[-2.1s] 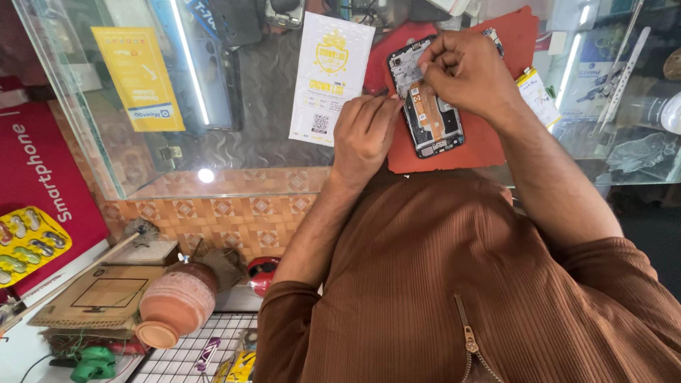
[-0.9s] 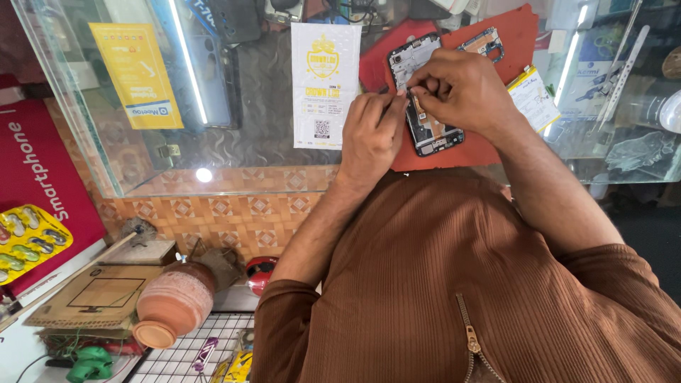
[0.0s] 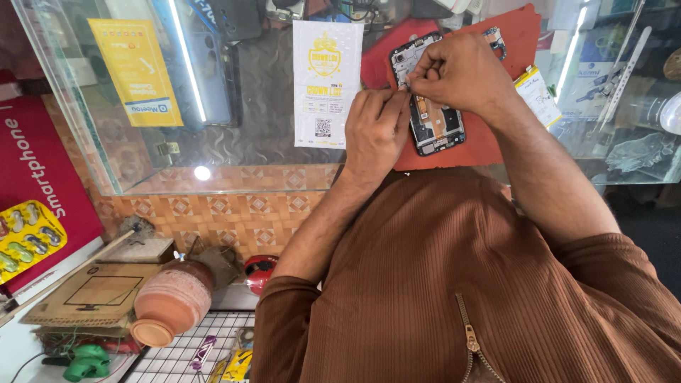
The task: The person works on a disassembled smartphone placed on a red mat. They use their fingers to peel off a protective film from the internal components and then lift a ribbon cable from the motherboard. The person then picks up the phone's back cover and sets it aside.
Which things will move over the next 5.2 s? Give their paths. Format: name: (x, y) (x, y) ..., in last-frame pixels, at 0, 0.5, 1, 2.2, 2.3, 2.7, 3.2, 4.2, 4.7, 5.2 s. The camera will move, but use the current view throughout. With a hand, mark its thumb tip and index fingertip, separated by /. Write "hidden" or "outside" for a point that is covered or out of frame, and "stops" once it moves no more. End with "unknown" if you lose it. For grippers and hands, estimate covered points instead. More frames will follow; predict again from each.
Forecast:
left hand: (405, 104)/(403, 91) (406, 103)/(405, 91) (406, 106)/(404, 92) (411, 107)/(403, 89) (409, 107)/(401, 89) (400, 109)/(400, 95) (398, 107)/(399, 96) (391, 83)/(386, 81) (390, 77)/(385, 80) (390, 73)/(386, 77)
right hand: (415, 81)/(423, 77) (413, 80)/(421, 77) (413, 80)/(424, 76) (417, 76)/(425, 76) (416, 79)/(424, 75) (419, 89)/(424, 81) (414, 94)/(425, 81) (412, 89)/(412, 75) (417, 86)/(418, 73) (407, 90)/(405, 74)

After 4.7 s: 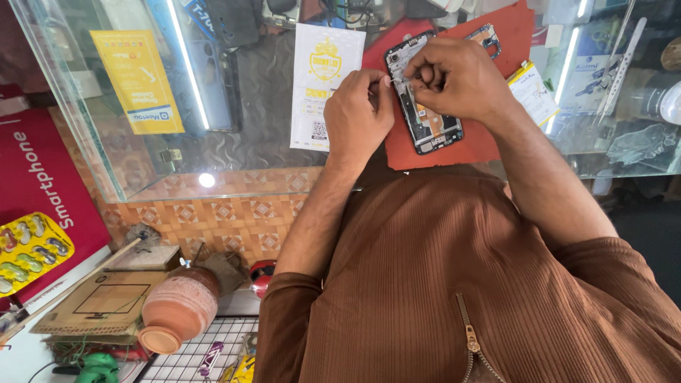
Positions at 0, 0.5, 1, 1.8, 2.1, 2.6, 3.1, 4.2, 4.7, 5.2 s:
left hand: (387, 77)/(382, 81) (386, 74)/(383, 78) (387, 74)/(384, 78) (390, 96)/(395, 81) (394, 95)/(393, 84) (392, 93)/(391, 83) (398, 88)/(391, 85) (398, 91)/(392, 80) (391, 87)/(389, 81) (376, 91)/(370, 90)

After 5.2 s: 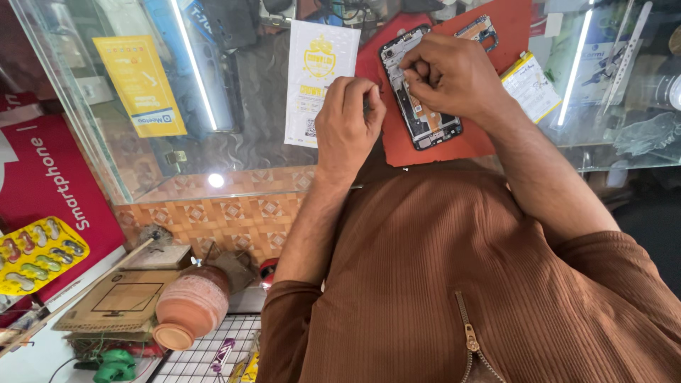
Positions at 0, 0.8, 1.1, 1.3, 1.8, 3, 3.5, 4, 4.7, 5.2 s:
tiny thin film strip: hidden (396, 99) hidden hidden hidden (378, 84) (393, 91) (397, 90) (395, 89) hidden
left hand: (374, 88)/(368, 86) (390, 98)/(382, 94) (344, 116)/(339, 114) (314, 123)/(312, 105) (334, 125)/(344, 113) (371, 83)/(365, 86) (385, 92)/(385, 98) (391, 90)/(389, 101) (389, 89)/(388, 97) (388, 88)/(387, 94)
right hand: (407, 77)/(409, 65) (409, 96)/(415, 89) (417, 84)/(425, 79) (419, 88)/(427, 79) (420, 102)/(428, 88) (422, 77)/(418, 63) (415, 99)/(414, 85) (412, 91)/(416, 84) (414, 96)/(410, 87) (411, 94)/(410, 84)

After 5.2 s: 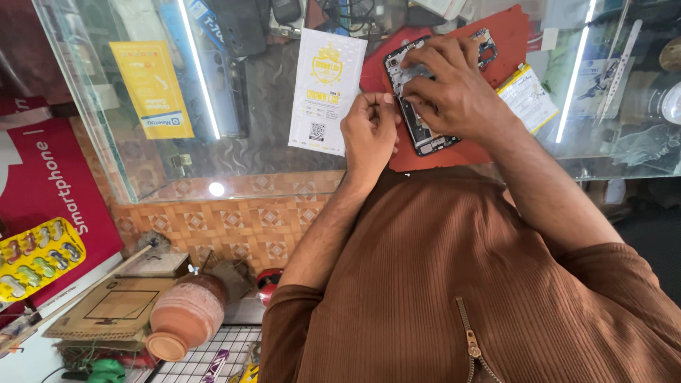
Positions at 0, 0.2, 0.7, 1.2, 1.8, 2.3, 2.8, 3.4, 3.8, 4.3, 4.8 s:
right hand: (413, 104)/(412, 94) (421, 101)/(405, 90) (420, 98)/(409, 81) (416, 97)/(408, 85) (410, 82)/(403, 72) (402, 84)/(404, 74) (410, 86)/(409, 79) (420, 94)/(415, 84) (408, 87)/(417, 82) (405, 84)/(414, 77) (399, 81)/(411, 73)

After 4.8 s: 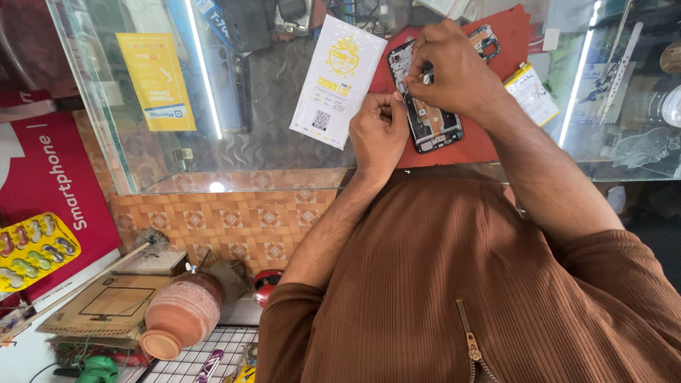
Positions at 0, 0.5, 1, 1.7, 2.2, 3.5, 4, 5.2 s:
left hand: (400, 89)/(395, 100) (401, 88)/(395, 99) (402, 87)/(396, 99) (401, 90)/(396, 101) (401, 92)/(396, 103) (402, 90)/(397, 101) (401, 92)/(396, 101) (388, 114)/(383, 107)

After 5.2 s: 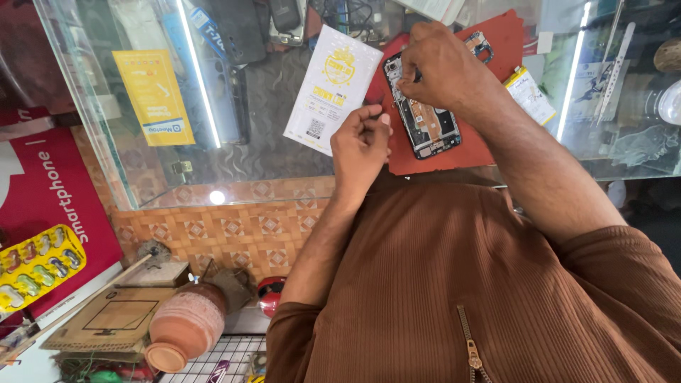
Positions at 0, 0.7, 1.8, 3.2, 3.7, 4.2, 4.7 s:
left hand: (385, 120)/(380, 113) (393, 110)/(384, 106) (392, 126)/(399, 95) stops

